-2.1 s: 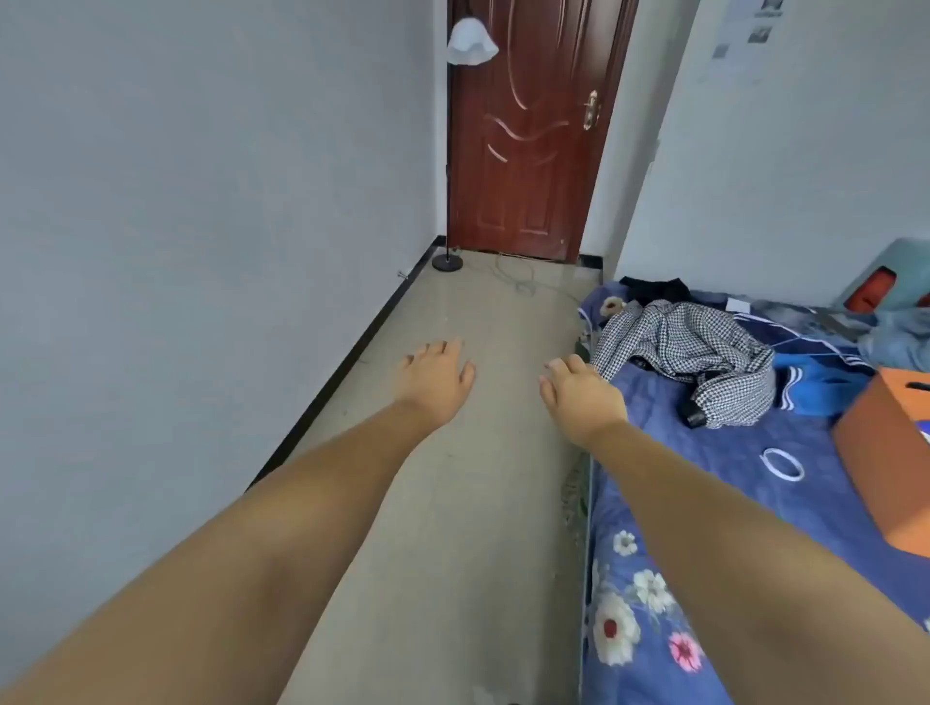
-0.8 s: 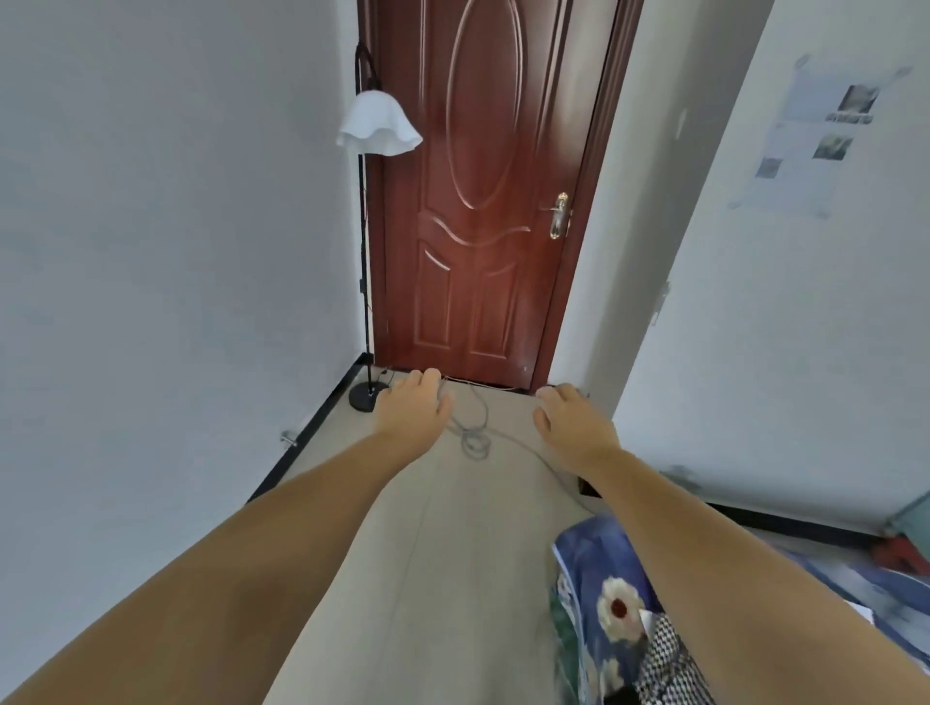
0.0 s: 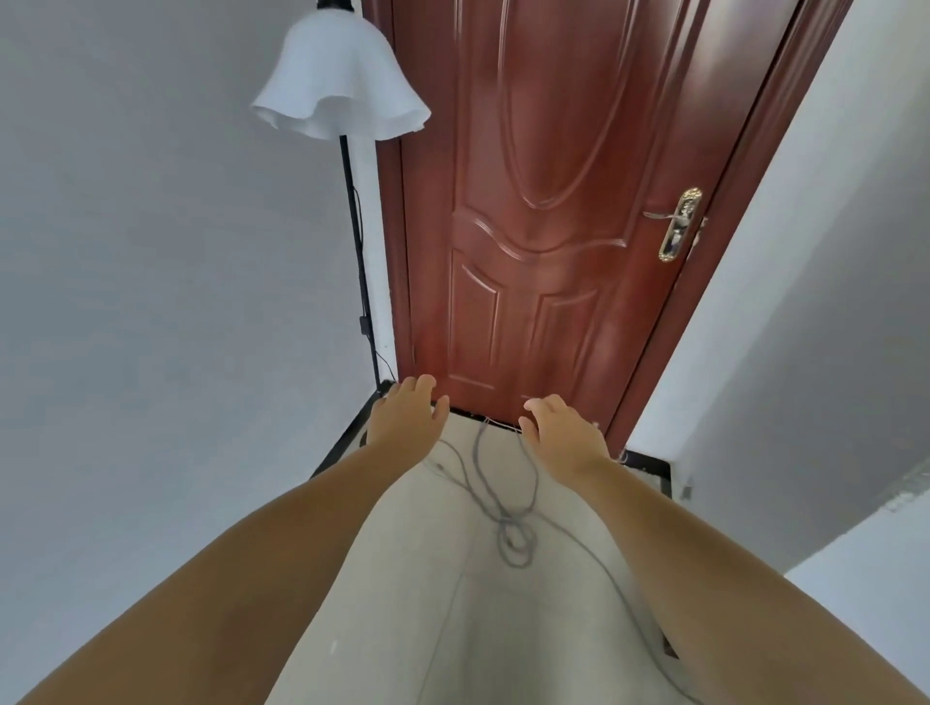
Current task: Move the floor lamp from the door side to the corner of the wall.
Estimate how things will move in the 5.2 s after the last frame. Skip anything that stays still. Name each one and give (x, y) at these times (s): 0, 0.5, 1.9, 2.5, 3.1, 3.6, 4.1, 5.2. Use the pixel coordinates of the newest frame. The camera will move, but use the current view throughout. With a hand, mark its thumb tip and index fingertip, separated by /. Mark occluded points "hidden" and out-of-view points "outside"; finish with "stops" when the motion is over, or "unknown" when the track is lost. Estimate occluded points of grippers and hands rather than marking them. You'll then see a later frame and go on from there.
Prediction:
black floor lamp with white shade: (356, 233) (356, 233) (356, 233) (354, 279) (292, 258) outside hidden hidden
black power cord with switch and plug: (368, 334) (368, 334) (374, 345) (375, 331) (337, 335) (155, 577) hidden hidden
left hand: (443, 396)/(432, 392) (450, 326)/(441, 329) (365, 326)/(365, 317) (365, 311)/(372, 312) (301, 302)/(312, 297) (33, 503)/(37, 521) unknown
right hand: (525, 417)/(529, 410) (495, 330)/(496, 332) (429, 372)/(432, 384) (365, 356)/(372, 353) (315, 362)/(332, 361) (144, 569)/(165, 555) outside unknown

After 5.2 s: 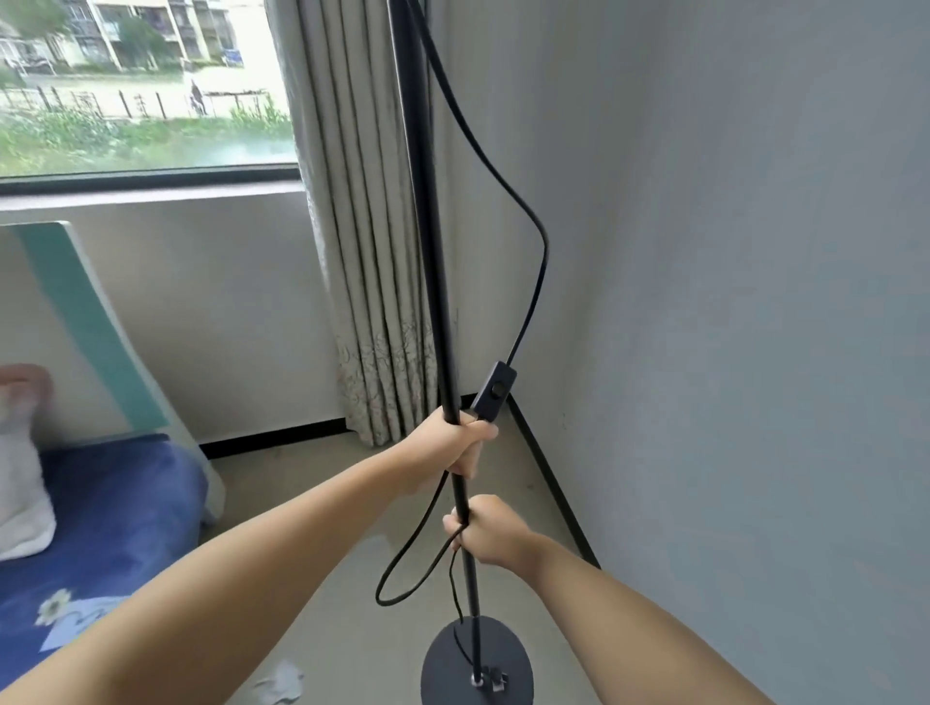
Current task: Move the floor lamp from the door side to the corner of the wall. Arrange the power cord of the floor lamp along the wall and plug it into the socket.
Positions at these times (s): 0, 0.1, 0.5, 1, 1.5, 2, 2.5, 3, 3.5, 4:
black floor lamp with white shade: (445, 363) (447, 327) (459, 262) (493, 271) (522, 292) (503, 329) stops
black power cord with switch and plug: (400, 560) (401, 495) (424, 358) (460, 319) (471, 331) (481, 360) (516, 387) (549, 361) (556, 361) (556, 373)
left hand: (491, 431)/(459, 443) (486, 387)/(456, 388) (481, 302)/(460, 297) (505, 294)/(489, 289) (522, 307)/(505, 303) (502, 312)/(502, 313) (530, 361)/(529, 371) (548, 348)/(541, 361) (553, 348)/(550, 358) (555, 350)/(553, 364)
right hand: (452, 522)/(460, 542) (453, 472)/(459, 485) (455, 360)/(460, 365) (481, 328)/(480, 332) (501, 339)/(498, 346) (515, 372)/(515, 384) (521, 403)/(524, 403) (555, 363)/(555, 366) (563, 365)/(563, 370) (559, 386)/(549, 392)

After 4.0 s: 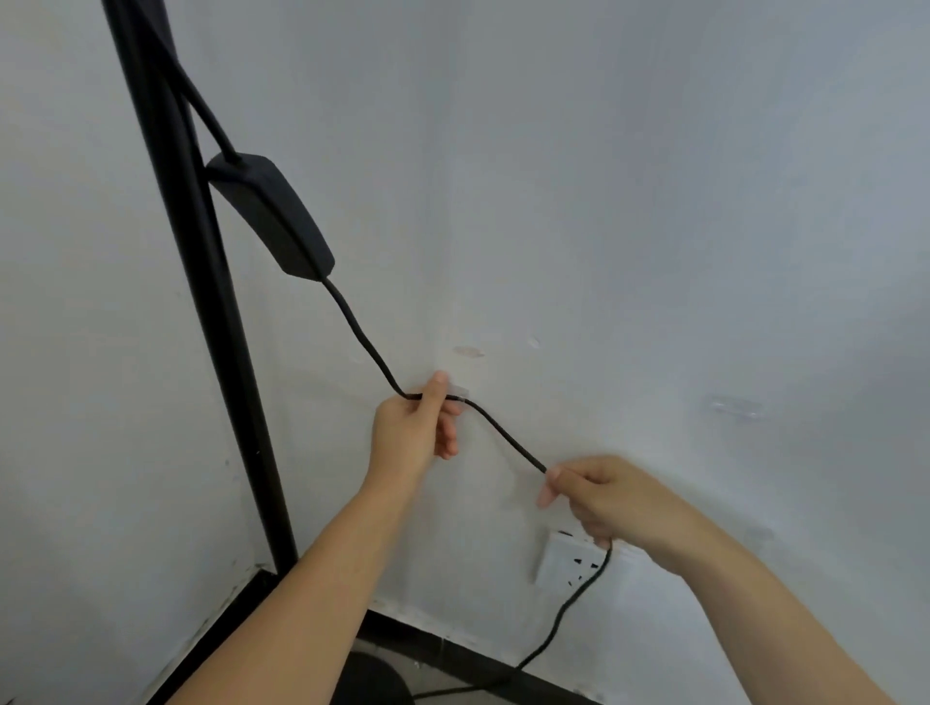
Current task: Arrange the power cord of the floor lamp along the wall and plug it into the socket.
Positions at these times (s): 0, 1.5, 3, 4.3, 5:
black power cord with switch and plug: (501, 432) (558, 437) (603, 396) (626, 385) (607, 369)
left hand: (440, 370)/(459, 412) (452, 382)/(476, 408) (455, 386)/(478, 403) (619, 654)/(636, 636) (548, 677)/outside
right hand: (546, 465)/(538, 506) (683, 484)/(698, 532) (720, 500)/(677, 522) (683, 593)/(663, 620) (613, 651)/(607, 658)

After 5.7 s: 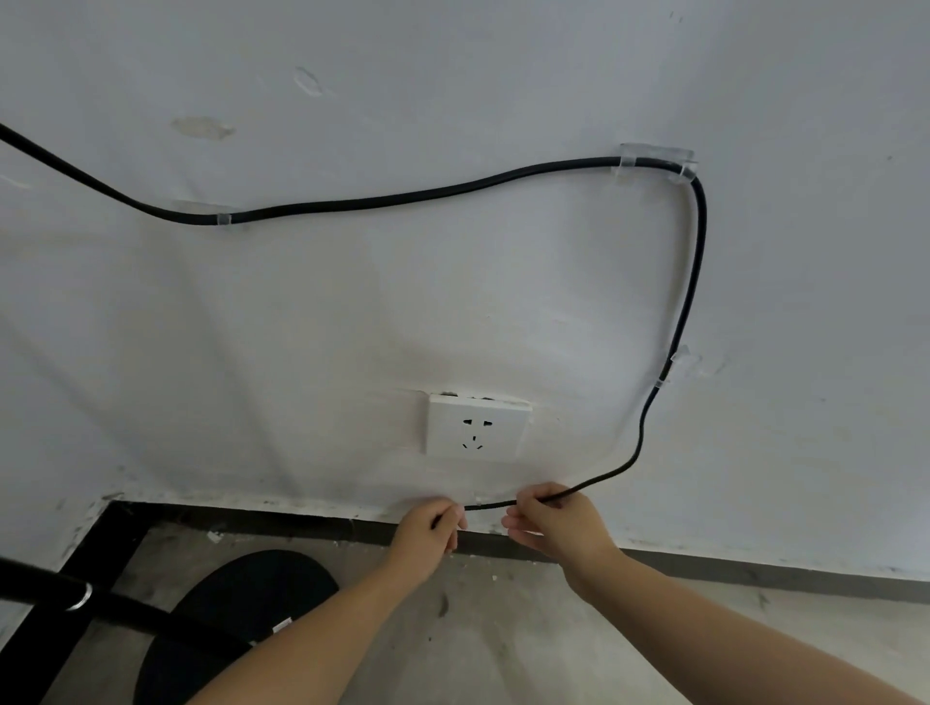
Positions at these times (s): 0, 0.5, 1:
left hand: (455, 511)/(463, 532) (464, 493)/(472, 520) (460, 523)/(455, 507)
right hand: (520, 496)/(513, 499) (584, 503)/(570, 515) (603, 502)/(599, 529)

